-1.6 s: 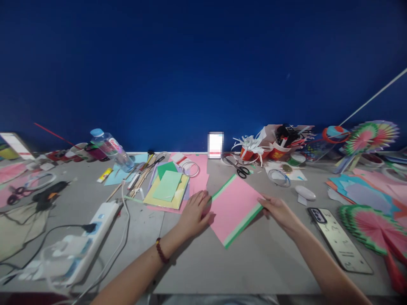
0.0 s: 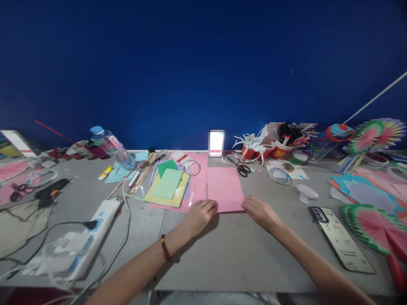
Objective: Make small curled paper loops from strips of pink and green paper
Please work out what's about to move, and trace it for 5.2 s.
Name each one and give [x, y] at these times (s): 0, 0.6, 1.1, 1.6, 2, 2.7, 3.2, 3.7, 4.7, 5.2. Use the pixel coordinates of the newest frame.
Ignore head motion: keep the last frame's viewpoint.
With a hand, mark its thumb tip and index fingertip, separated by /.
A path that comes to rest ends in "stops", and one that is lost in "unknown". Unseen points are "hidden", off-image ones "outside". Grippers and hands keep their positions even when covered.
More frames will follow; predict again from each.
left hand: [214, 211]/[218, 209] [216, 209]/[217, 209] [216, 211]/[218, 212] [235, 213]/[233, 211] [246, 206]/[246, 208] [242, 205]/[245, 208] [245, 205]/[245, 207] [243, 205]/[244, 205] [242, 205]/[243, 205] [242, 204]/[239, 206]
right hand: [245, 206]/[240, 209] [249, 207]/[240, 203] [249, 208]/[244, 207] [247, 205]/[246, 208] [247, 203]/[246, 207] [251, 221]/[242, 210] stops

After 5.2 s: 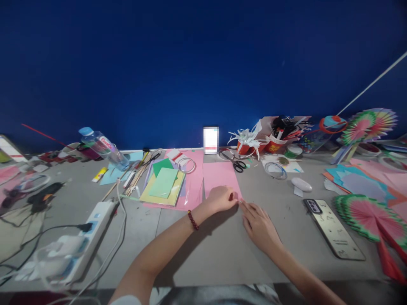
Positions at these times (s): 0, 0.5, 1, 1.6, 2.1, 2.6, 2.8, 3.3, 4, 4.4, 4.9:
left hand: [238, 200]/[234, 202] [233, 201]/[231, 203] [232, 201]/[230, 201] [231, 200]/[232, 200] [232, 201]/[232, 200] [231, 201]/[232, 200] [231, 200]/[231, 200] [231, 200]/[231, 199] [219, 203]/[221, 204] [220, 202]/[218, 204] [219, 204]/[217, 197]

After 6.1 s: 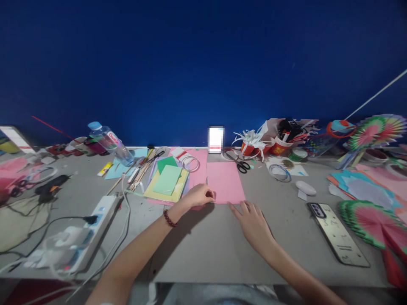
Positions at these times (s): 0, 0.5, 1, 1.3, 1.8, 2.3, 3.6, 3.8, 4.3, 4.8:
left hand: [214, 201]/[213, 201] [211, 199]/[214, 196] [213, 196]/[211, 195] [221, 216]/[222, 209] [221, 221]/[219, 206] [222, 225]/[219, 207] [221, 225]/[224, 208] [222, 225]/[221, 209] [222, 226]/[222, 207] [217, 210]/[220, 205]
right hand: [244, 215]/[229, 204] [244, 215]/[230, 204] [244, 215]/[229, 203] [242, 216]/[229, 203] [244, 216]/[230, 204] [243, 216]/[230, 204] [242, 215]/[228, 203] [245, 215]/[232, 204] [250, 205]/[241, 198] [246, 202]/[242, 202]

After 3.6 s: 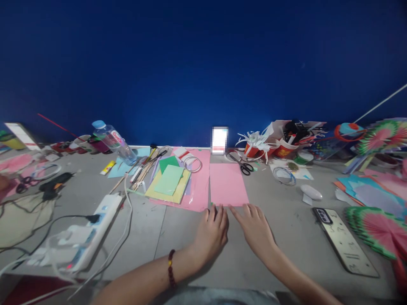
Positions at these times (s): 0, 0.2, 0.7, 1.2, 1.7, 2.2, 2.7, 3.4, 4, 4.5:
pink paper sheet with green edge strips: [228, 184] [228, 184] [228, 183] [228, 184] [227, 183] [229, 186] [227, 214] [223, 214] [225, 216] [224, 214]
left hand: [223, 228]/[226, 210] [224, 228]/[224, 210] [225, 228]/[225, 209] [219, 212]/[222, 207] [218, 201]/[220, 201] [223, 193]/[222, 198] [214, 189]/[222, 181] [227, 182]/[225, 186] stops
right hand: [245, 218]/[230, 205] [248, 218]/[235, 206] [254, 208]/[244, 201] [249, 205]/[245, 205] [248, 205]/[245, 206] [235, 215]/[224, 207] [238, 176]/[235, 170] [228, 179]/[229, 184] [230, 179]/[228, 183] [230, 178]/[229, 181]

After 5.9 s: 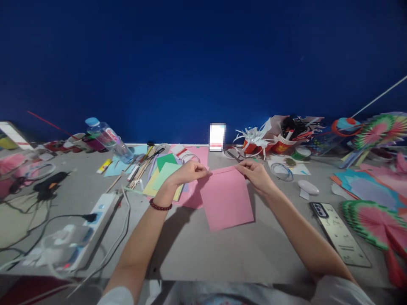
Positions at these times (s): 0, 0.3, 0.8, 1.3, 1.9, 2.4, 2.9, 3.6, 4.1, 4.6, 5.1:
pink paper sheet with green edge strips: [227, 198] [226, 192] [224, 193] [225, 196] [222, 193] [223, 166] [220, 184] stops
left hand: [212, 174]/[205, 179] [213, 168]/[202, 174] [211, 168]/[206, 173] [215, 171]/[212, 174] [212, 169]/[209, 172] [208, 190]/[211, 189] [212, 207]/[212, 205] [231, 203]/[231, 201] [232, 199]/[235, 200] stops
right hand: [235, 166]/[236, 169] [238, 163]/[240, 166] [235, 164]/[236, 166] [232, 169]/[233, 172] [237, 165]/[234, 167] [250, 193]/[241, 190] [240, 203]/[235, 203] [241, 196]/[238, 200] stops

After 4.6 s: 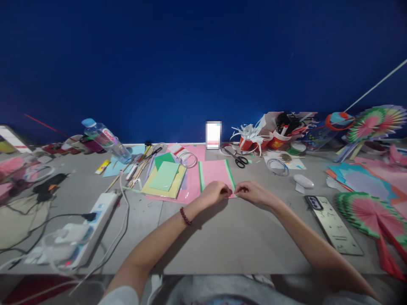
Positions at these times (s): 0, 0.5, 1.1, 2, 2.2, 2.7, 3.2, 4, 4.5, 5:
left hand: [229, 195]/[231, 196] [228, 195]/[231, 197] [231, 197]/[235, 198] [231, 199]/[233, 200] [231, 199]/[232, 201] [227, 194]/[230, 197] [224, 195]/[225, 196] [223, 195]/[224, 198] [218, 199]/[217, 198] [215, 199]/[211, 200]
right hand: [237, 193]/[236, 196] [239, 194]/[237, 195] [239, 194]/[238, 196] [243, 194]/[238, 197] [245, 205]/[235, 200] [242, 208]/[234, 201] [243, 209]/[232, 199] [242, 208]/[232, 200] [238, 209]/[230, 200] [237, 209]/[228, 200]

